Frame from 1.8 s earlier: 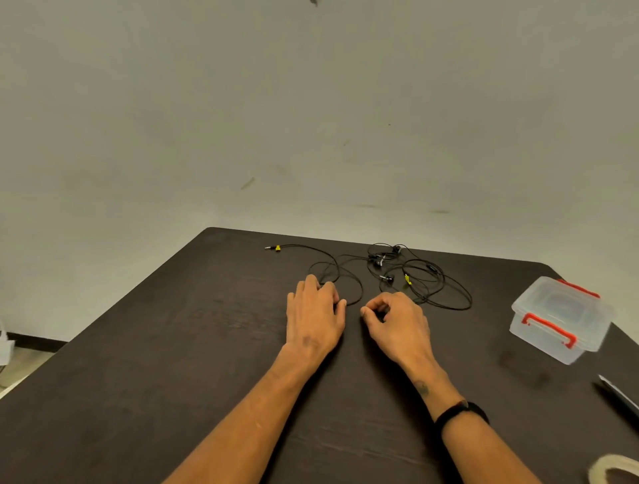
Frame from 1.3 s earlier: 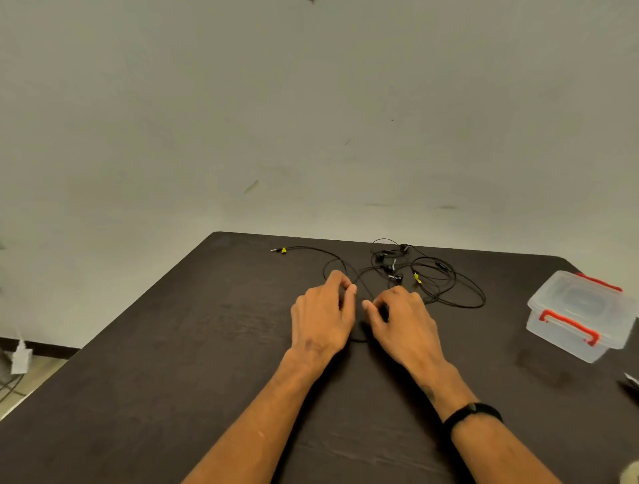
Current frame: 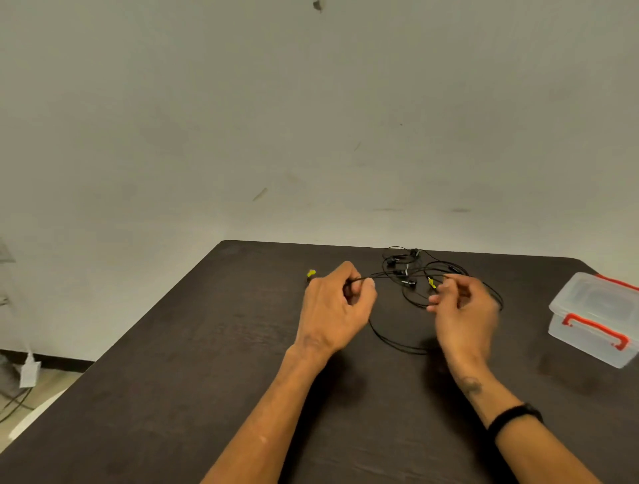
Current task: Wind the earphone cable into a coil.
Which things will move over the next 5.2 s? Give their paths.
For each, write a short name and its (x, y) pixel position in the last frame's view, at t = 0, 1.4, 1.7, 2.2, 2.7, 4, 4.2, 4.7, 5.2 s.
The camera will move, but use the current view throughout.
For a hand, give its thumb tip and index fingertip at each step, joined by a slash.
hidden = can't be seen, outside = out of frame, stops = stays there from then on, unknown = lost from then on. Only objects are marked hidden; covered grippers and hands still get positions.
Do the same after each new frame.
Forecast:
black wired earphones with yellow tag: (374, 284) (356, 312) (327, 300) (318, 307) (373, 289) (383, 297) (383, 293) (391, 285) (378, 279)
left hand: (369, 278)/(351, 296) (323, 248)/(309, 289) (263, 247)/(268, 276) (380, 288)/(367, 320) (347, 268)/(325, 302) (378, 277)/(362, 309) (378, 277)/(359, 310) (370, 271)/(348, 302) (341, 260)/(323, 296)
right hand: (452, 284)/(446, 278) (371, 304)/(364, 317) (369, 316)/(362, 323) (380, 307)/(385, 301) (420, 301)/(418, 294) (384, 300)/(380, 286) (387, 297)/(384, 300) (416, 288)/(430, 261) (417, 279)/(407, 278)

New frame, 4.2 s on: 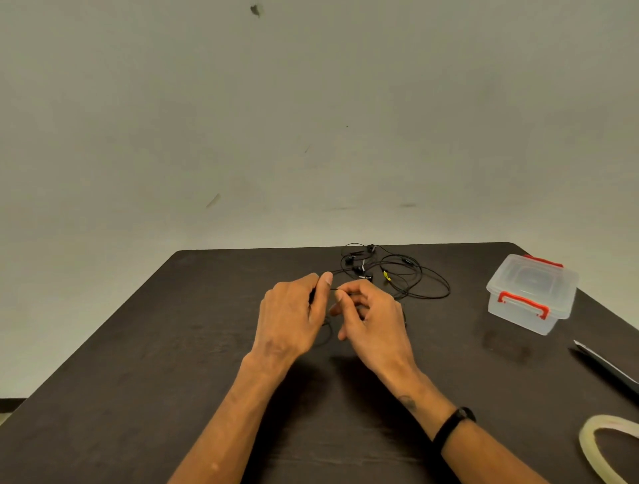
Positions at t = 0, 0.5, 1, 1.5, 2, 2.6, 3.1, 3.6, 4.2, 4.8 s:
black wired earphones with yellow tag: (336, 289) (343, 281) (330, 276) (324, 292) (322, 301) (321, 305) (316, 329) (317, 321) (333, 327) (341, 336)
left hand: (329, 274)/(313, 308) (321, 269)/(303, 301) (293, 260)/(277, 297) (298, 261)/(283, 299) (315, 267)/(295, 303) (256, 245)/(241, 289) (315, 257)/(294, 298) (304, 255)/(284, 299) (266, 239)/(247, 289) (254, 245)/(240, 290)
right hand: (340, 292)/(337, 296) (366, 281)/(377, 255) (366, 272)/(357, 273) (349, 293)/(350, 261) (329, 292)/(327, 307) (382, 286)/(385, 301) (318, 309)/(315, 300) (336, 290)/(334, 284) (410, 255)/(404, 259) (427, 277)/(420, 278)

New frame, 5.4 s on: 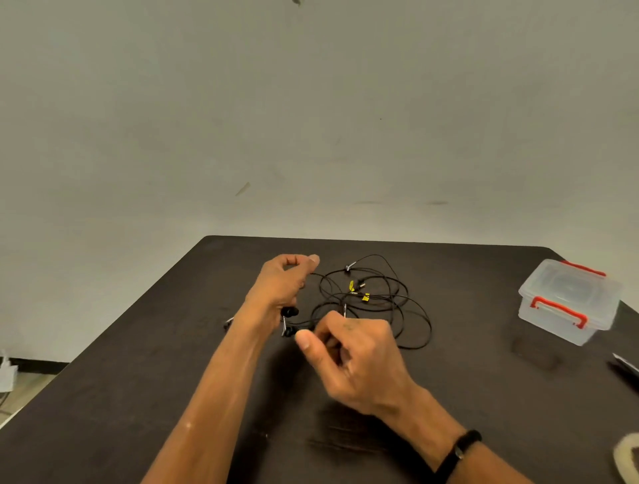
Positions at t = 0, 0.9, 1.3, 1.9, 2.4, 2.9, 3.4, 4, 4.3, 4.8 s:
black wired earphones with yellow tag: (312, 323) (371, 328) (373, 327) (378, 328) (390, 329) (391, 328) (380, 352) (408, 301) (404, 300) (403, 299)
black wired earphones with yellow tag: (363, 291) (363, 291) (363, 291) (363, 291) (345, 288) (341, 273) (323, 278) stops
left hand: (316, 255)/(311, 265) (373, 283)/(386, 290) (366, 283)/(367, 269) (340, 258)/(356, 248) (340, 298)/(336, 282) (327, 260)/(331, 248) (357, 279)/(370, 281) (404, 324)/(399, 319) (399, 324)/(393, 319) (400, 323)/(398, 316)
right hand: (303, 329)/(323, 344) (381, 268)/(351, 282) (384, 275)/(354, 287) (375, 277)/(351, 284) (398, 272)/(381, 282) (392, 276)/(400, 294) (369, 277)/(386, 299) (426, 261)/(411, 259) (421, 259)/(403, 256) (424, 256)/(401, 253)

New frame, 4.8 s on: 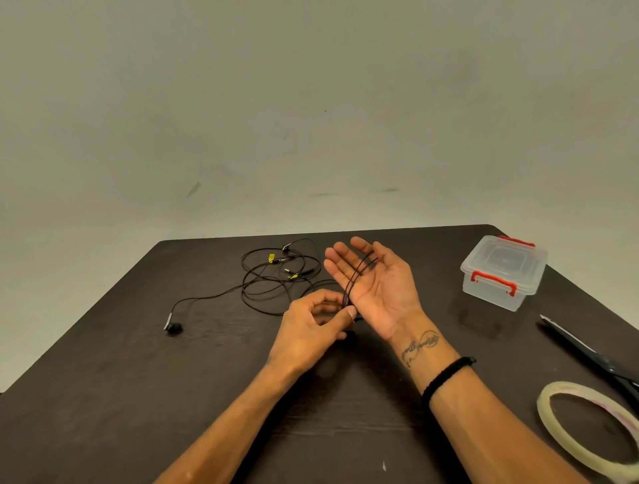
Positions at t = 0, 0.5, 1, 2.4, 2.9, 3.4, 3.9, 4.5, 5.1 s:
black wired earphones with yellow tag: (351, 285) (331, 298) (330, 292) (325, 303) (344, 283) (319, 308) (344, 307) (391, 259) (289, 306)
left hand: (351, 309)/(349, 303) (335, 310)/(340, 305) (328, 306)/(337, 303) (318, 287)/(333, 300) (283, 253)/(273, 292) (191, 184)/(147, 232) (234, 170)/(174, 199) (307, 313)/(264, 350) (263, 246)/(250, 300)
right hand: (368, 243)/(346, 242) (326, 268)/(314, 280) (343, 263)/(327, 270) (345, 246)/(347, 261) (354, 242)/(371, 255) (341, 319)/(326, 332) (342, 307)/(363, 339) (408, 227)/(390, 218) (295, 300)/(304, 335)

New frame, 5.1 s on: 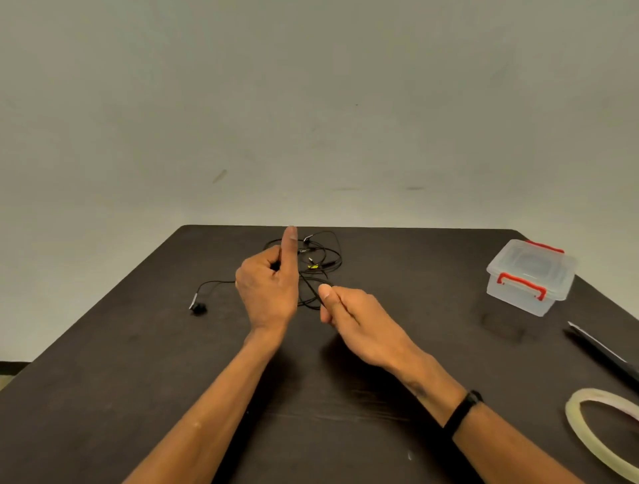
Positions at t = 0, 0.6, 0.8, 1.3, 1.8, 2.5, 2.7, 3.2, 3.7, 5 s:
black wired earphones with yellow tag: (318, 292) (333, 301) (341, 286) (383, 260) (348, 278) (361, 292) (358, 289) (356, 296) (417, 268) (357, 283)
left hand: (296, 232)/(281, 284) (319, 253)/(309, 300) (318, 280)/(317, 309) (368, 283)/(341, 314) (356, 287)/(345, 267) (351, 295)/(355, 299) (350, 282)/(340, 304) (358, 298)/(324, 307) (373, 303)/(375, 290) (356, 273)/(356, 291)
right hand: (323, 287)/(329, 322) (336, 259)/(321, 297) (339, 256)/(322, 267) (390, 241)/(372, 234) (356, 264)/(339, 261) (360, 273)/(338, 277) (359, 271)/(341, 275) (367, 268)/(351, 285) (431, 252)/(417, 246) (366, 248)/(376, 271)

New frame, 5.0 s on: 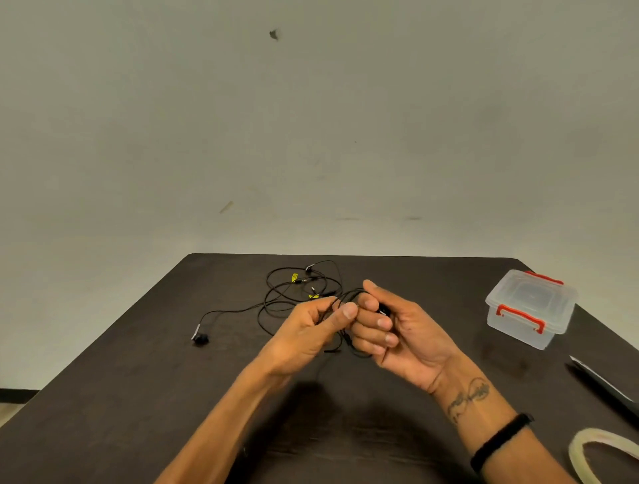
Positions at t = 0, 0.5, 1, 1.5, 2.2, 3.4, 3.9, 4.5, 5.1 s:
black wired earphones with yellow tag: (354, 317) (361, 333) (361, 346) (359, 360) (407, 299) (403, 290) (362, 336) (361, 311) (377, 326)
left hand: (353, 307)/(354, 325) (342, 289)/(336, 328) (344, 294)/(343, 348) (347, 295)/(346, 350) (379, 327)/(351, 346) (369, 325)/(350, 350) (322, 279)/(317, 307) (351, 312)/(344, 332) (366, 310)/(349, 329)
right hand: (363, 283)/(372, 307) (355, 300)/(332, 326) (349, 300)/(337, 343) (340, 323)/(345, 353) (419, 262)/(398, 281) (420, 257)/(408, 264) (350, 299)/(344, 328) (380, 270)/(379, 288) (374, 287)/(364, 317)

